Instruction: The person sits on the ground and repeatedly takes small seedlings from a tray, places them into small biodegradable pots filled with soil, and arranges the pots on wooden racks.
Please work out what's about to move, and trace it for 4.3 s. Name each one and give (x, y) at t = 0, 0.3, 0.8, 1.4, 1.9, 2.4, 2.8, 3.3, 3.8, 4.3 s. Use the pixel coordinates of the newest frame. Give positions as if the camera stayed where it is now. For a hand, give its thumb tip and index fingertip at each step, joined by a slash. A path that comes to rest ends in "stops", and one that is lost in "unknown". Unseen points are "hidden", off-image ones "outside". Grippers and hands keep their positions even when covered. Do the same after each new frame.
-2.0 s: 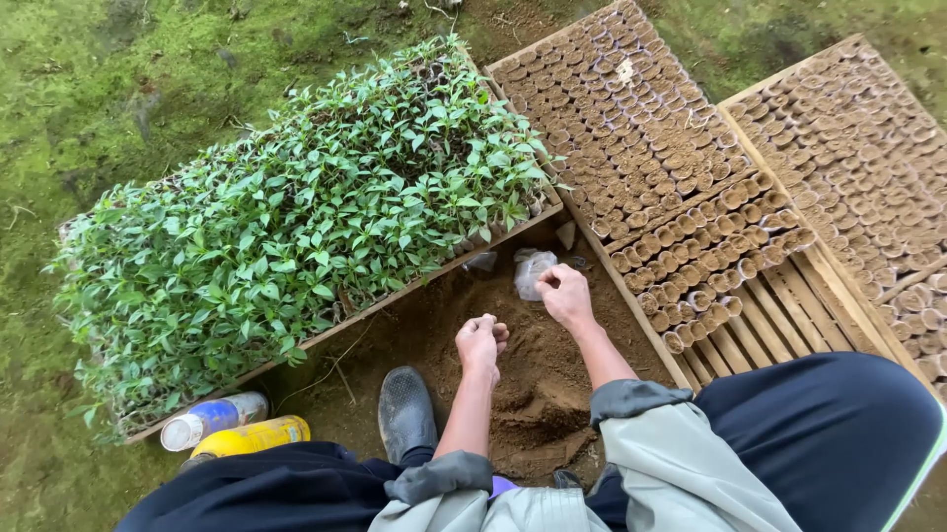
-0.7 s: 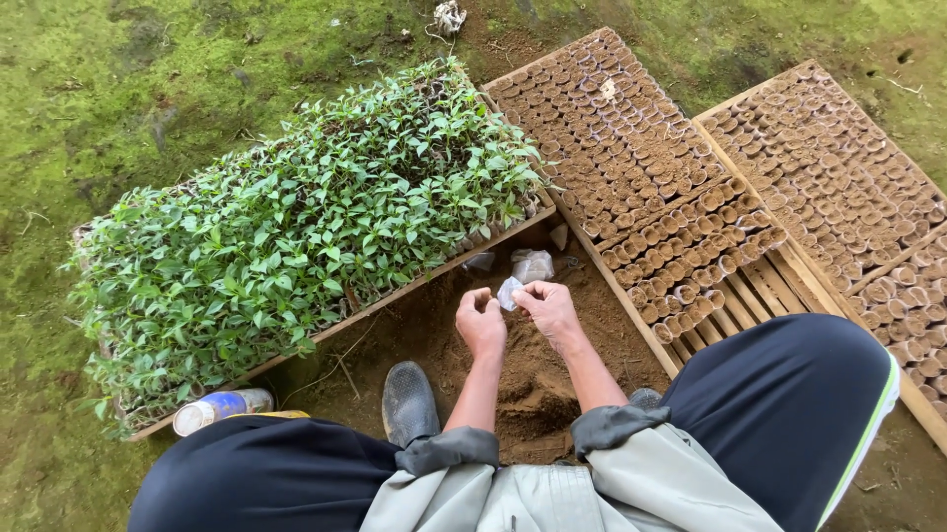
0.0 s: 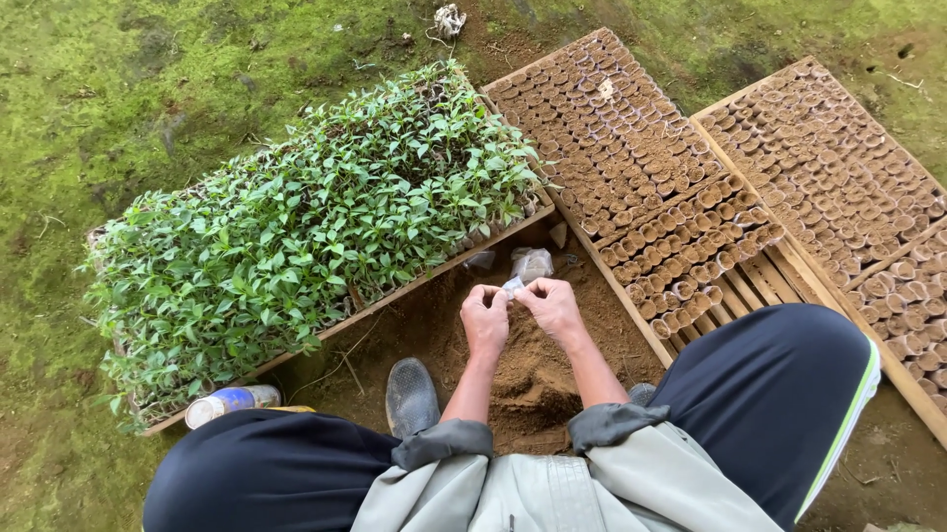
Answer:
small clear plastic seedling bag: (512, 288) (514, 293) (511, 298) (498, 306) (492, 301) (494, 300) (493, 301) (500, 304) stops
left hand: (504, 295)/(505, 295) (509, 302)/(509, 299) (510, 301)/(510, 302) (492, 313)/(492, 312) (485, 310)/(485, 309) (491, 307)/(493, 305) (493, 307)/(495, 304) (496, 307)/(498, 304) (501, 301)/(500, 300) (494, 293)/(496, 291)
right hand: (510, 290)/(518, 298) (519, 294)/(520, 293) (515, 303)/(513, 302) (505, 353)/(521, 316) (502, 340)/(500, 339) (502, 298)/(498, 290) (499, 296)/(498, 287) (512, 304)/(513, 303) (510, 299)/(516, 290) (508, 304)/(508, 288)

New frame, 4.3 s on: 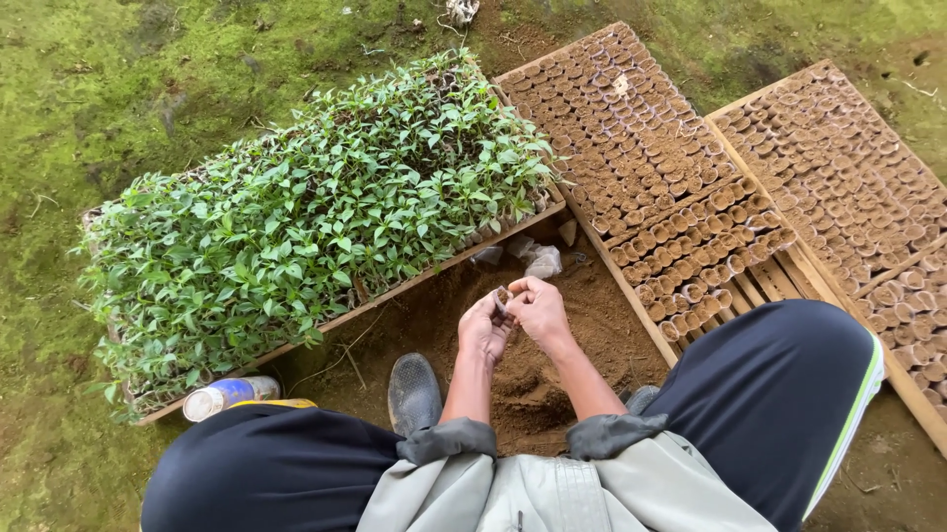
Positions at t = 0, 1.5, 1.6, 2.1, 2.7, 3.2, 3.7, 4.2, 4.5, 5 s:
left hand: (494, 294)/(496, 292) (480, 290)/(490, 286) (481, 289)/(491, 285) (487, 289)/(496, 284) (487, 290)/(498, 287) (488, 288)/(500, 285) (491, 288)/(505, 285) (478, 290)/(493, 279) stops
right hand: (509, 306)/(508, 290) (521, 329)/(522, 320) (527, 302)/(525, 297) (517, 291)/(512, 281) (520, 299)/(510, 292) (519, 301)/(518, 290) (514, 292)/(523, 280) (502, 362)/(517, 348) (505, 366)/(511, 367) (511, 282)/(509, 276)

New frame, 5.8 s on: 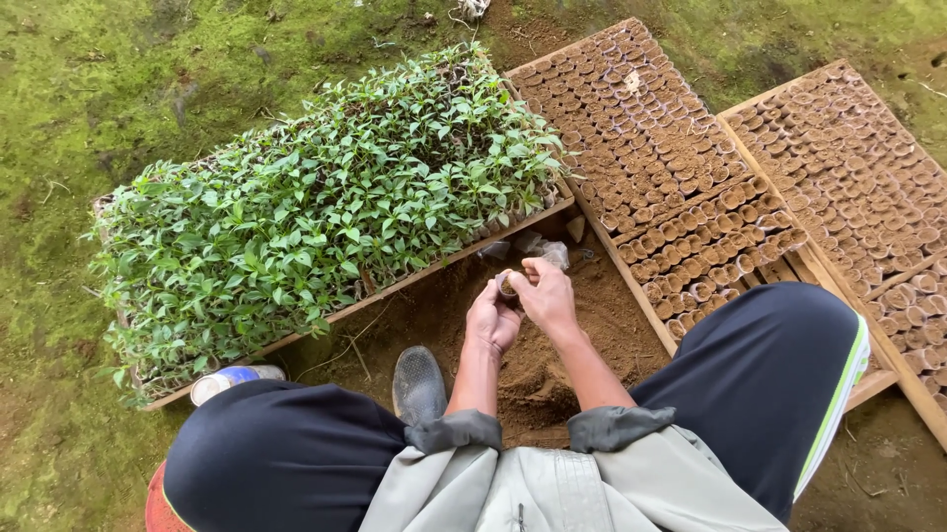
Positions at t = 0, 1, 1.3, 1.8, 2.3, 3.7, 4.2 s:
small clear plastic seedling bag: (507, 285) (492, 288) (499, 288) (504, 289) (505, 291) (597, 290) (649, 288)
left hand: (490, 278)/(506, 271) (471, 286)/(487, 281) (477, 282)/(495, 277) (486, 279)/(503, 273) (489, 282)/(507, 275) (576, 276)/(595, 276) (638, 278)/(648, 276)
right hand: (509, 277)/(521, 267) (519, 315)/(516, 306) (512, 280)/(509, 270) (516, 285)/(512, 286) (504, 284)/(526, 272) (628, 287)/(628, 294) (651, 289)/(652, 286)

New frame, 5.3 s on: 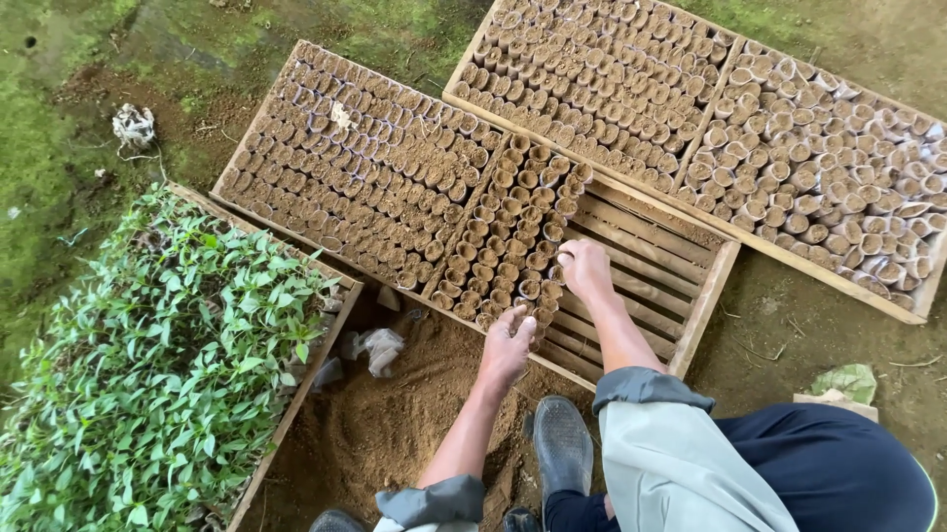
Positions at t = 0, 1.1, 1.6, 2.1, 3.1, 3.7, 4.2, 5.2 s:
small clear plastic seedling bag: (561, 269) (536, 268) stops
small clear plastic seedling bag: hidden hidden hidden (334, 344) (331, 412) (359, 379) (431, 299) hidden
left hand: (531, 322)/(525, 308) (358, 416)/(370, 418) (346, 426)/(356, 423) (336, 420)/(345, 415) (321, 414)/(328, 416) (323, 427)/(332, 427) (323, 415)/(338, 421) (337, 404)/(345, 391)
right hand: (561, 257)/(557, 255) (375, 402)/(402, 413) (362, 352)/(347, 341) (345, 351)/(345, 349) (321, 399)/(329, 410) (348, 383)/(353, 386) (427, 340)/(429, 339) (356, 363)/(358, 385)

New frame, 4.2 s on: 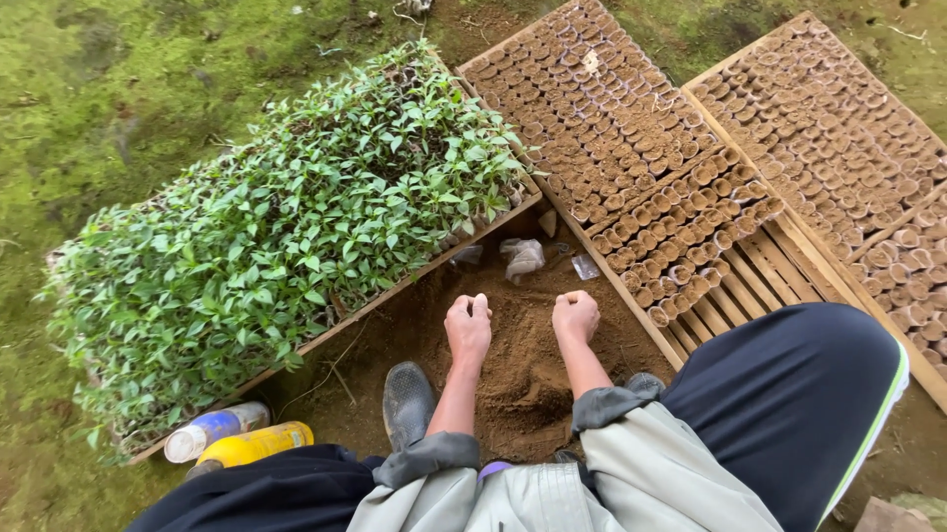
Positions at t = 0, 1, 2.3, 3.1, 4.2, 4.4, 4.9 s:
small clear plastic seedling bag: hidden (518, 283) (485, 304) (467, 306) (477, 310) stops
left hand: (480, 299)/(487, 311) (504, 294)/(506, 291) (480, 309)/(483, 313) (466, 312)/(466, 315) (480, 314)/(483, 318) stops
right hand: (561, 297)/(562, 298) (533, 272)/(526, 289) (492, 302)/(495, 305) (494, 366)/(493, 367) (499, 298)/(494, 297) (493, 299)/(491, 296) (494, 310)/(485, 298)

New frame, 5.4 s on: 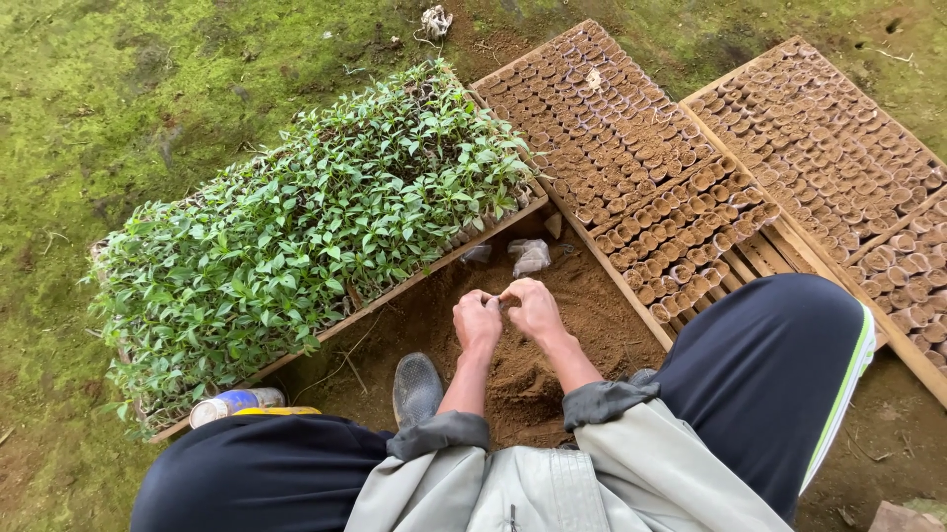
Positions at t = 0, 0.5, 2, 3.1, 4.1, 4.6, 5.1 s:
left hand: (495, 303)/(499, 305) (480, 307)/(492, 317) (477, 291)/(483, 282) (483, 293)/(487, 285) (468, 288)/(476, 280) (477, 288)/(484, 279) (477, 287)/(487, 278)
right hand: (518, 311)/(503, 303) (506, 307)/(504, 305) (505, 286)/(503, 278) (503, 308)/(493, 304) (514, 338)/(508, 331) (502, 283)/(497, 274) (500, 288)/(504, 278)

